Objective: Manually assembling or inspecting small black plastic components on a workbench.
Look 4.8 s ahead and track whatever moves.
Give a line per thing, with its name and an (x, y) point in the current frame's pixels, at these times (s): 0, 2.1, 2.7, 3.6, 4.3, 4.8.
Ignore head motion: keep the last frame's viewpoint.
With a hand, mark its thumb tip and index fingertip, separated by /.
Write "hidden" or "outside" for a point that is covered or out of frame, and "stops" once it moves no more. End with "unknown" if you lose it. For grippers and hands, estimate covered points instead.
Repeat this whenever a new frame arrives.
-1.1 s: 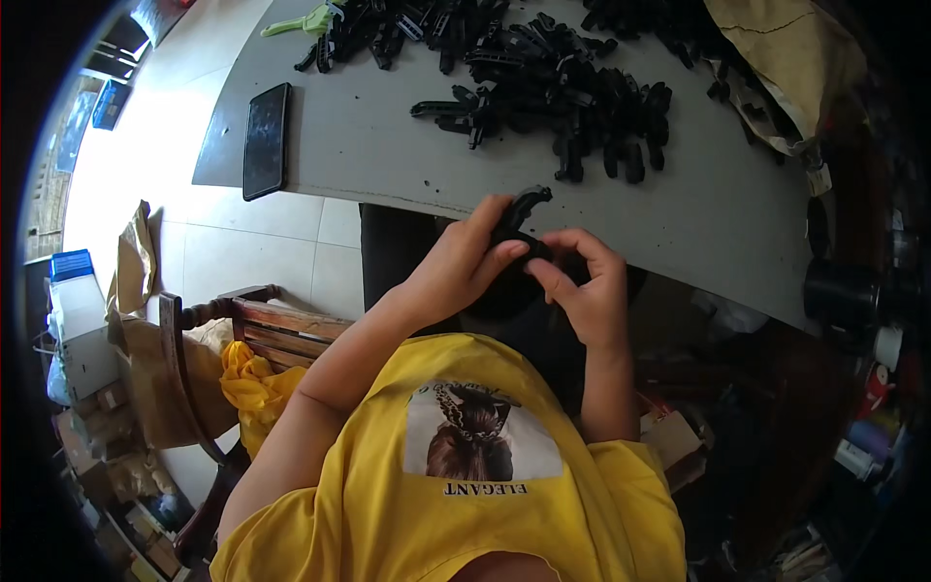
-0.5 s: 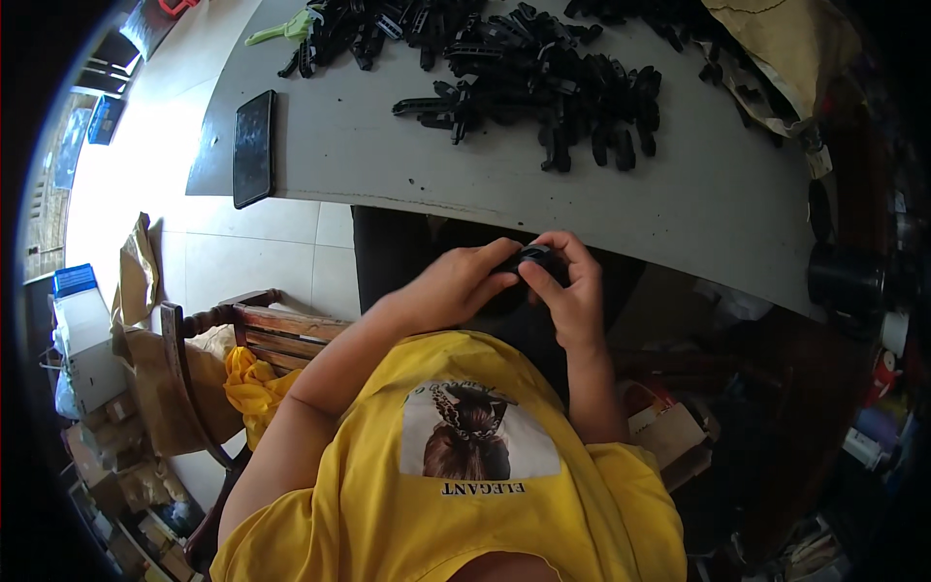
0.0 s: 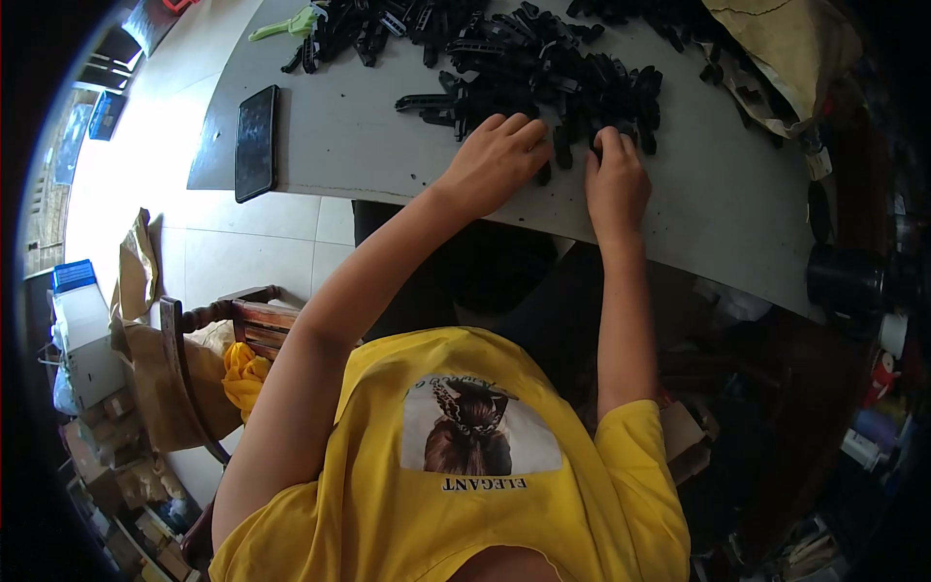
curved black plastic clip half: hidden (549, 109) (566, 208) hidden hidden hidden
black plastic clip part: hidden (593, 188) (586, 227) hidden hidden hidden
curved black plastic clip half: hidden hidden hidden (452, 110) (537, 210) (517, 257)
black plastic clip part: hidden hidden hidden (633, 182) (577, 240) (560, 262)
left hand: (523, 162)/(545, 145) (541, 134)/(528, 110) (558, 240)/(564, 210) (465, 120)/(456, 108) (530, 240)/(538, 198) (510, 261)/(526, 233)
right hand: (595, 153)/(600, 132) (586, 184)/(587, 171) (571, 220)/(585, 196) (625, 184)/(633, 175) (557, 234)/(566, 205) (535, 263)/(546, 241)

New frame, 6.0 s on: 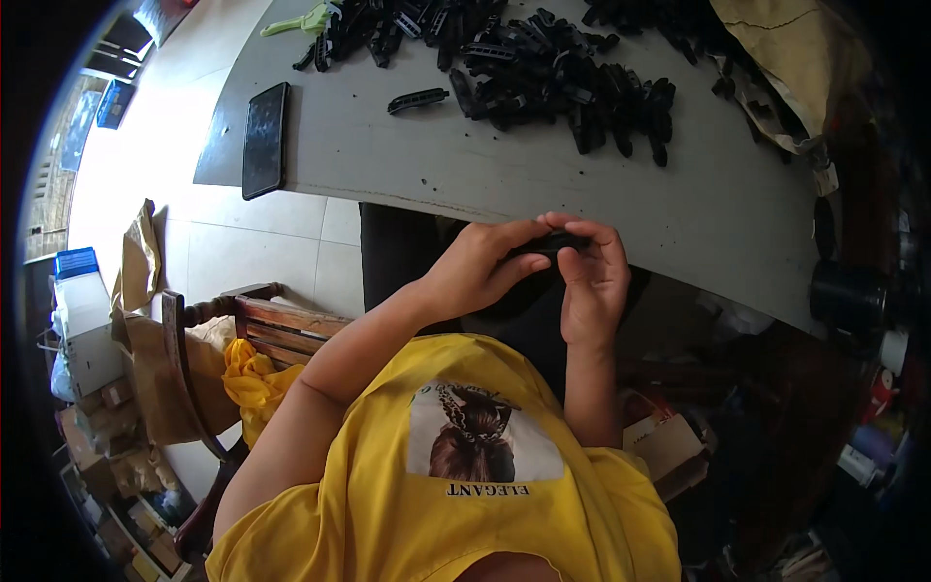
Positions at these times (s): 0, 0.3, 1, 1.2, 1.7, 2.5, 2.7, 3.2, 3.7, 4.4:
curved black plastic clip half: (417, 99) (417, 99) (399, 98) (441, 129) (557, 215) hidden hidden hidden hidden hidden
black plastic clip part: hidden hidden (628, 172) (609, 201) (577, 239) hidden hidden hidden hidden hidden
curved black plastic clip half: hidden hidden hidden hidden hidden (480, 91) (521, 158) (552, 231) hidden hidden
black plastic clip part: hidden hidden hidden hidden (629, 141) (628, 158) (581, 196) (584, 252) hidden hidden
curved black plastic clip half: hidden hidden hidden hidden hidden hidden hidden hidden (505, 104) (569, 212)
black plastic clip part: hidden hidden hidden hidden hidden hidden (663, 147) (663, 147) (660, 151) (595, 230)
left hand: (542, 265)/(550, 231) (537, 257)/(542, 227) (416, 118)/(403, 112) (436, 144)/(447, 128) (545, 250)/(547, 211) (483, 122)/(486, 93) (530, 179)/(526, 161) (543, 257)/(544, 235) (525, 132)/(518, 108) (563, 240)/(567, 208)
right hand: (567, 247)/(581, 214) (558, 241)/(557, 207) (619, 168)/(623, 161) (602, 195)/(601, 184) (562, 221)/(567, 198) (619, 160)/(630, 149) (609, 185)/(590, 178) (561, 242)/(563, 226) (644, 158)/(662, 155) (580, 218)/(594, 196)

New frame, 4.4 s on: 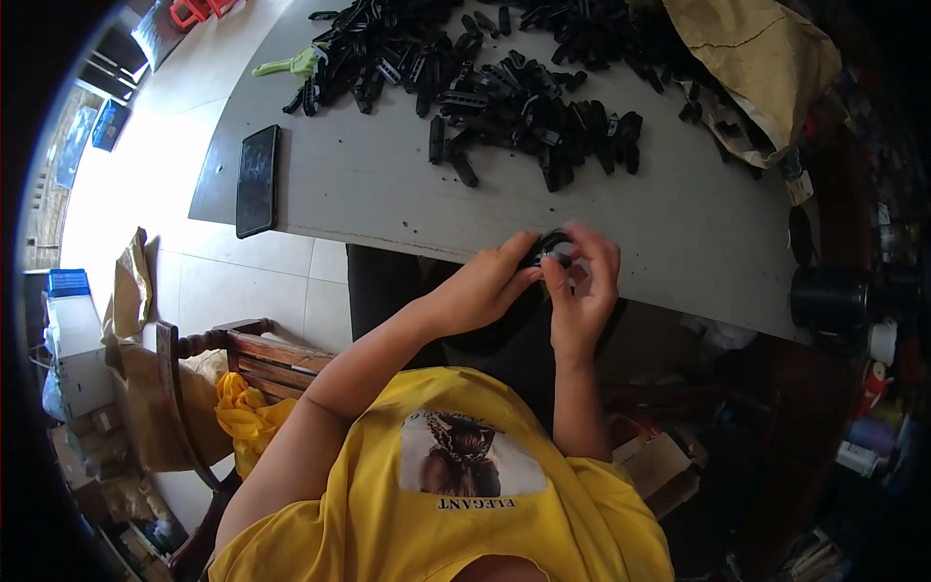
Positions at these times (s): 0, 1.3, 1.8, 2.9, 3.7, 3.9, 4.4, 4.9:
curved black plastic clip half: hidden (542, 223) (543, 248) hidden hidden hidden hidden hidden
curved black plastic clip half: hidden hidden hidden (523, 221) (494, 290) hidden hidden hidden
curved black plastic clip half: hidden hidden hidden (471, 147) (471, 147) (463, 154) (456, 198) (529, 245)
black plastic clip part: hidden hidden hidden hidden hidden hidden (579, 218) (545, 263)
left hand: (536, 274)/(539, 244) (541, 251)/(538, 227) (522, 248)/(526, 227) (520, 250)/(523, 211) (481, 289)/(494, 276) (465, 167)/(471, 148) (467, 214)/(461, 195) (527, 274)/(527, 240)
right hand: (551, 253)/(563, 231) (555, 248)/(568, 218) (582, 231)/(580, 222) (537, 243)/(548, 220) (514, 292)/(519, 280) (585, 188)/(589, 181) (588, 208)/(591, 204) (549, 263)/(561, 236)

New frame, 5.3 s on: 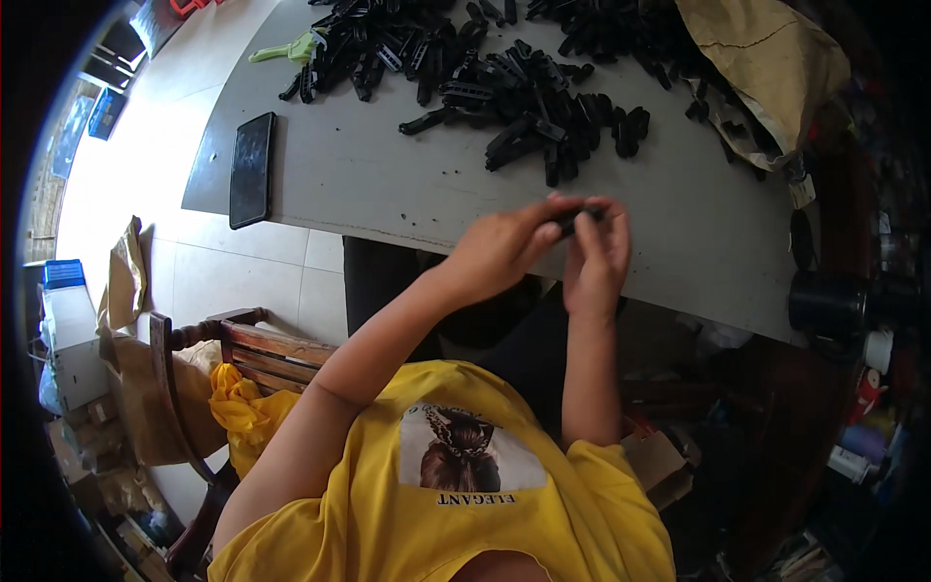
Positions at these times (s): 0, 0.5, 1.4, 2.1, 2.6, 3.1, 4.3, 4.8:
curved black plastic clip half: (508, 154) (469, 161) (531, 240) hidden hidden hidden hidden hidden
black plastic clip part: hidden (628, 155) (562, 267) hidden hidden hidden hidden hidden
curved black plastic clip half: (425, 121) (425, 121) (425, 121) (413, 123) (456, 176) (532, 240) hidden hidden
black plastic clip part: hidden hidden hidden (643, 148) (590, 238) (561, 262) hidden hidden
curved black plastic clip half: hidden hidden hidden hidden (502, 137) (502, 137) (502, 137) (501, 164)
left hand: (551, 238)/(556, 205) (465, 178)/(458, 159) (527, 267)/(535, 227) (435, 131)/(430, 114) (464, 195)/(457, 164) (530, 270)/(529, 235) (508, 255)/(515, 223) (493, 173)/(485, 153)
right hand: (588, 212)/(594, 200) (626, 162)/(637, 159) (545, 249)/(558, 222) (644, 149)/(645, 143) (583, 233)/(578, 203) (542, 255)/(535, 233) (526, 288)/(528, 269) (649, 139)/(659, 135)

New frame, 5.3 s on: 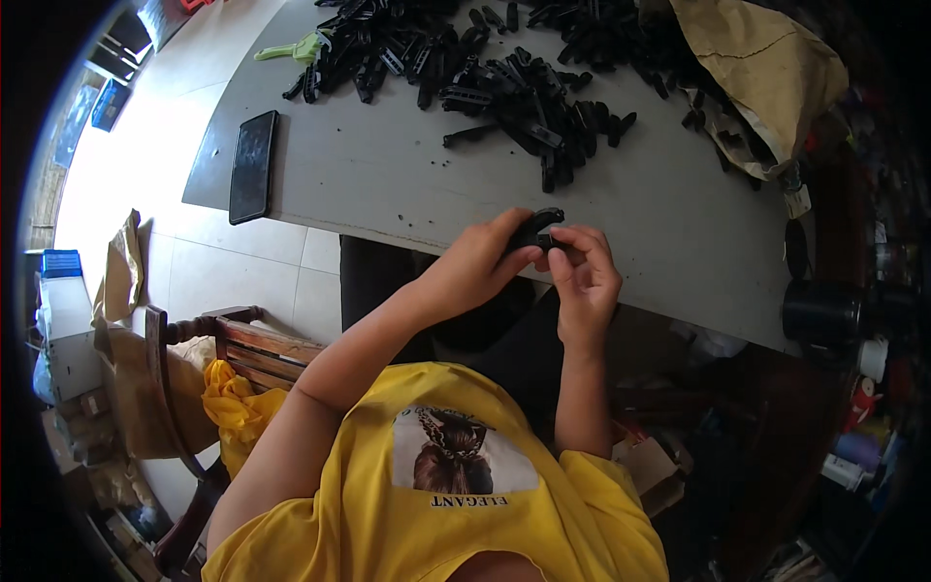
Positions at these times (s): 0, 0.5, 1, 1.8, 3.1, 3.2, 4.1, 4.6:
curved black plastic clip half: (532, 227) (547, 255) (537, 217) hidden hidden hidden hidden hidden
black plastic clip part: (554, 244) (564, 269) (556, 221) hidden hidden hidden hidden hidden
curved black plastic clip half: (468, 135) (468, 135) (468, 135) (437, 158) (564, 262) (565, 261) hidden hidden
black plastic clip part: (614, 132) (614, 132) (614, 132) (624, 166) (588, 258) (589, 257) hidden hidden
curved black plastic clip half: hidden hidden hidden hidden hidden hidden (460, 150) (542, 236)
black plastic clip part: (627, 122) (627, 122) (627, 122) (627, 122) (627, 122) (627, 122) (618, 171) (569, 267)
left hand: (534, 254)/(531, 220) (531, 280)/(540, 247) (533, 247)/(546, 211) (448, 164)/(443, 142) (553, 278)/(569, 241) (556, 276)/(572, 239) (466, 168)/(454, 138) (532, 271)/(533, 227)
right hand: (550, 251)/(553, 233) (544, 269)/(553, 258) (553, 227)/(563, 196) (619, 167)/(628, 152) (581, 251)/(579, 234) (581, 248)/(580, 235) (607, 148)/(610, 136) (534, 253)/(556, 255)

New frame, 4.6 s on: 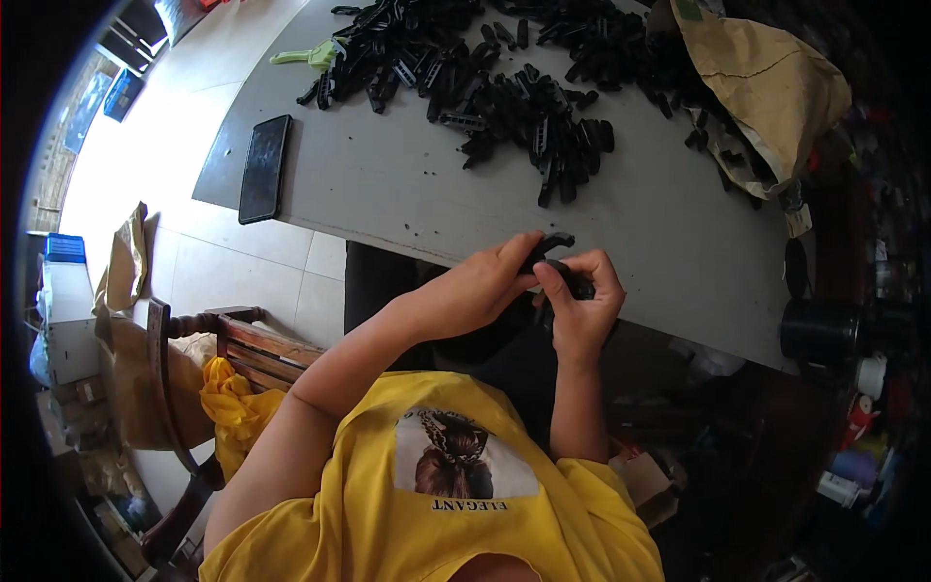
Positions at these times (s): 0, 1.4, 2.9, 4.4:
left hand: (535, 282)/(538, 240) (517, 238)/(512, 213) (488, 188)/(492, 162) (516, 174)/(526, 165)
right hand: (537, 265)/(558, 268) (529, 209)/(538, 209) (547, 194)/(555, 180) (546, 193)/(550, 188)

